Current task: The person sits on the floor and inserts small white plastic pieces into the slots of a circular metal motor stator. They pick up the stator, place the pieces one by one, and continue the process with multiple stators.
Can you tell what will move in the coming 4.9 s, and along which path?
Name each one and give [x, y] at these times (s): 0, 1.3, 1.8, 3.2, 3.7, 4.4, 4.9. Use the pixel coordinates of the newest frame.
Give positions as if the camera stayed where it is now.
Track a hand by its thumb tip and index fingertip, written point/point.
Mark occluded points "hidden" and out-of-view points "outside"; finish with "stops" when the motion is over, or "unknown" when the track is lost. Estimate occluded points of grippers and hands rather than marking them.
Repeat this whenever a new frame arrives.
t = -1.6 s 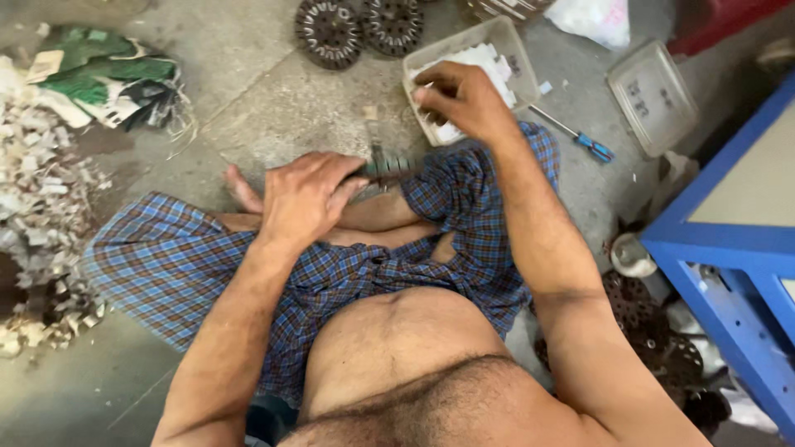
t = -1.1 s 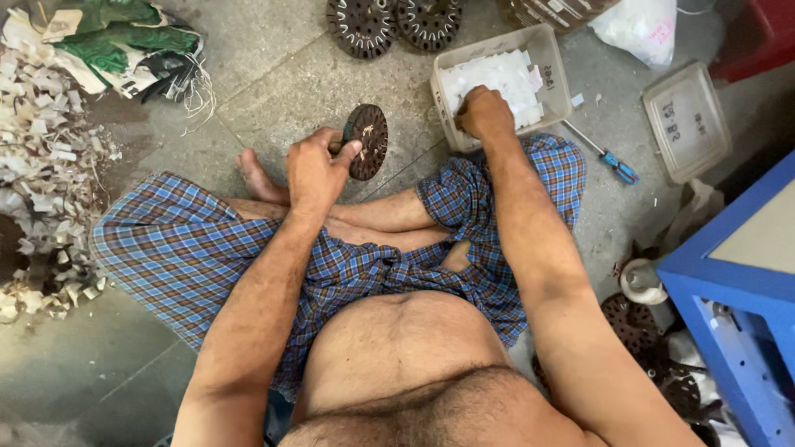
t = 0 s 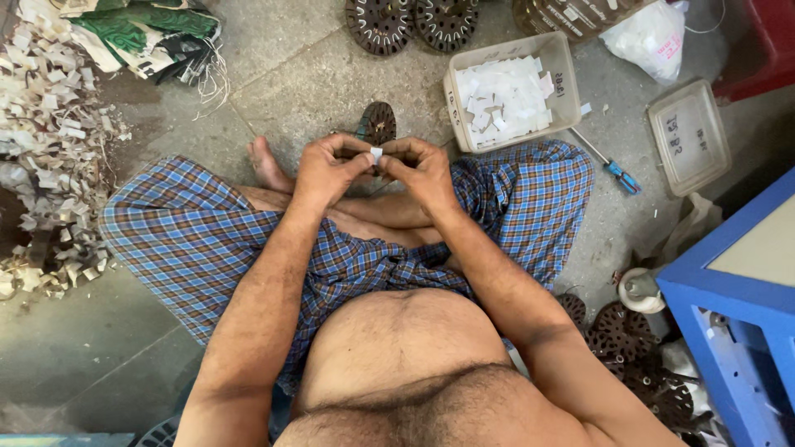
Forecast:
round slotted metal stator with shaft: [376, 127] [373, 132] [372, 132] [402, 135] [396, 123] [393, 126] [407, 120]
small white plastic piece: [375, 154] [370, 136] [367, 141] hidden hidden hidden hidden
left hand: [371, 157]/[370, 151] [364, 149]/[355, 135] [363, 149]/[353, 133] [392, 168]/[387, 143] [349, 115]/[343, 110] [361, 130]/[362, 121] [377, 142]/[364, 127]
right hand: [383, 162]/[384, 154] [372, 148]/[373, 126] [372, 142]/[374, 131] [412, 127]/[412, 123] [438, 129]/[431, 112] [436, 135]/[430, 117] [429, 120]/[435, 107]

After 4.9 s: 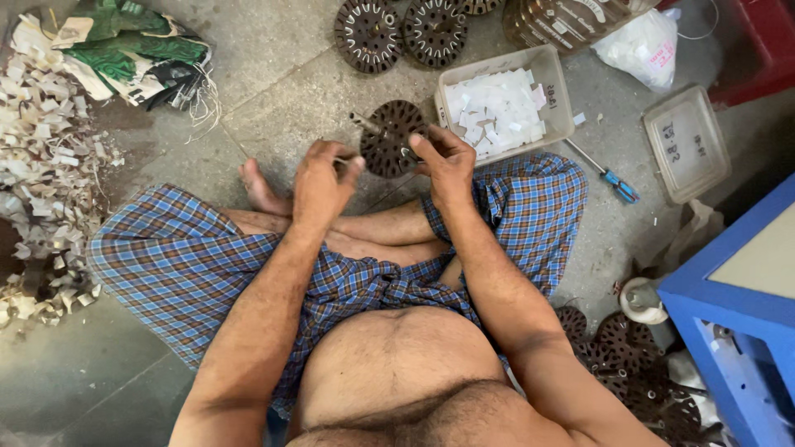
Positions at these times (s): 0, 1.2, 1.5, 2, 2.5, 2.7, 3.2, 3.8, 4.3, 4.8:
round slotted metal stator with shaft: [395, 139] [357, 145] [356, 141] [353, 143] [350, 137] [350, 137] [350, 137] [350, 151] stops
small white plastic piece: hidden hidden hidden hidden [367, 162] [363, 167] [355, 175] [349, 161] stops
left hand: [365, 163]/[353, 147] [343, 148]/[336, 148] [340, 144]/[337, 150] [333, 140]/[326, 136] [364, 171]/[359, 161] [360, 175]/[357, 167] [352, 168]/[346, 167] [345, 167]/[337, 151] stops
right hand: [417, 139]/[423, 126] [465, 134]/[476, 119] [458, 141]/[466, 123] [462, 114]/[465, 105] [371, 165]/[371, 148] [372, 166]/[373, 158] [362, 186]/[358, 165] [352, 156]/[352, 144] stops

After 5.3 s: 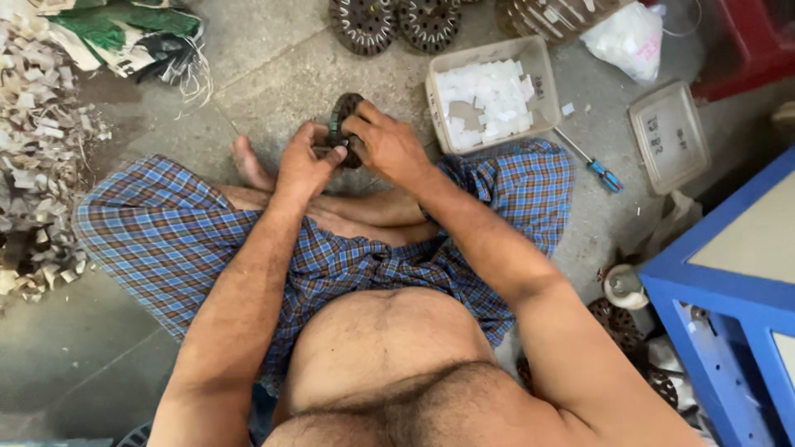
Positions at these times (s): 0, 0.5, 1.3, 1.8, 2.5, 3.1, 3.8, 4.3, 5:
small white plastic piece: hidden hidden [356, 147] [354, 154] [344, 143] [342, 139] hidden hidden hidden
left hand: [345, 151]/[333, 135] [344, 144]/[331, 131] [344, 141]/[350, 141] [349, 155]/[347, 148] [342, 159]/[324, 142] [343, 155]/[329, 137] [340, 150]/[328, 139] [340, 145]/[326, 129] [337, 144]/[328, 131]
right hand: [357, 146]/[351, 130] [462, 97]/[471, 75] [370, 147]/[365, 136] [358, 154]/[360, 149] [350, 149]/[350, 137] [349, 143]/[348, 134] [352, 149]/[344, 134] [450, 100]/[462, 85] [461, 98]/[465, 89]

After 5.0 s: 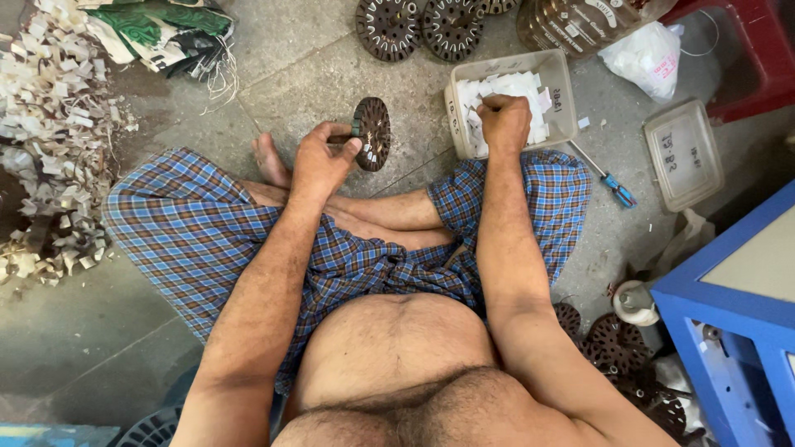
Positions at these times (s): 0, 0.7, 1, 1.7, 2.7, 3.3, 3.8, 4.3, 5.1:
left hand: [356, 143]/[348, 131] [366, 148]/[364, 141] [366, 152]/[360, 149] [358, 157]/[346, 137] [357, 151]/[351, 139] [356, 150]/[348, 136] [359, 149]/[345, 135] [359, 142]/[352, 135] [364, 150]/[367, 148]
right hand: [480, 105]/[485, 97] [379, 148]/[382, 145] [371, 156]/[375, 149] [367, 150]/[367, 138] [365, 144]/[367, 134] [368, 148]/[365, 136] [456, 101]/[459, 90] [473, 117]/[474, 110] [379, 157]/[373, 145]

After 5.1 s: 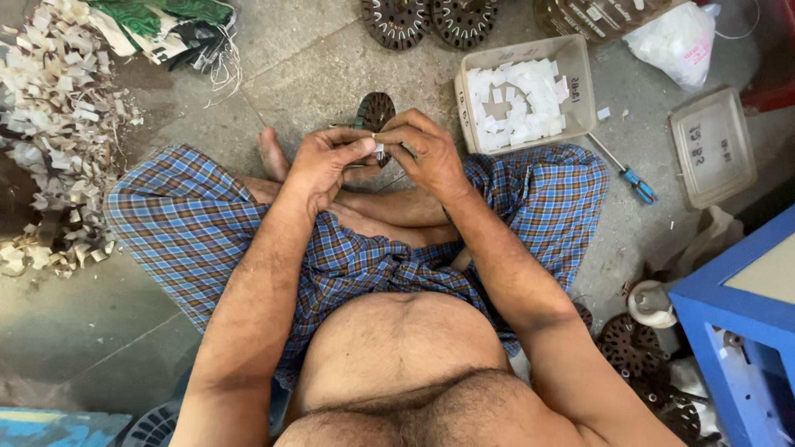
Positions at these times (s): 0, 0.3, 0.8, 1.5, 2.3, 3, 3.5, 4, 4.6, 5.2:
small white plastic piece: [378, 147] [374, 146] [367, 152] [367, 133] hidden hidden hidden hidden hidden hidden
small white plastic piece: hidden hidden hidden hidden hidden hidden hidden [367, 133] [370, 152] [364, 142]
left hand: [369, 140]/[372, 138] [367, 145]/[367, 140] [363, 146]/[358, 143] [363, 149]/[351, 132] [361, 148]/[349, 132] [362, 143]/[350, 127] [356, 131]/[350, 126] [365, 137]/[366, 136] [368, 148]/[361, 147] [360, 154]/[346, 137]
right hand: [384, 147]/[378, 134] [382, 148]/[380, 135] [375, 161]/[372, 143] [372, 144]/[372, 118] [372, 144]/[369, 131] [474, 104]/[480, 90] [478, 87]/[486, 70] [380, 148]/[375, 136] [375, 161]/[372, 145] [367, 145]/[368, 133]

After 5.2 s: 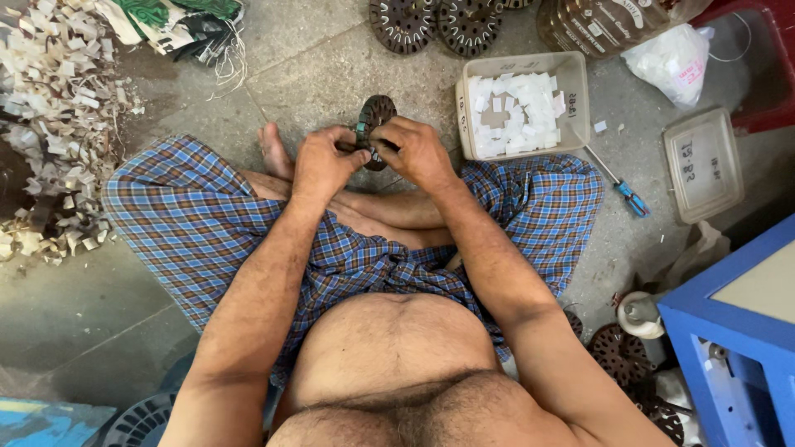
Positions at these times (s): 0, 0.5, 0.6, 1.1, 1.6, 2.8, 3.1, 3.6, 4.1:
small white plastic piece: hidden hidden hidden hidden hidden hidden hidden [450, 103] [384, 150]
left hand: [367, 155]/[353, 138] [368, 155]/[357, 138] [367, 155]/[358, 138] [366, 152]/[355, 136] [364, 142]/[353, 128] [360, 134]/[350, 123] [363, 128]/[355, 119] [386, 142]/[382, 131] [382, 153]/[378, 150]
right hand: [375, 147]/[376, 135] [378, 144]/[378, 134] [376, 144]/[377, 135] [379, 152]/[375, 135] [465, 102]/[475, 92] [482, 110]/[486, 105] [485, 102]/[492, 90] [453, 106]/[456, 98] [390, 149]/[393, 146]

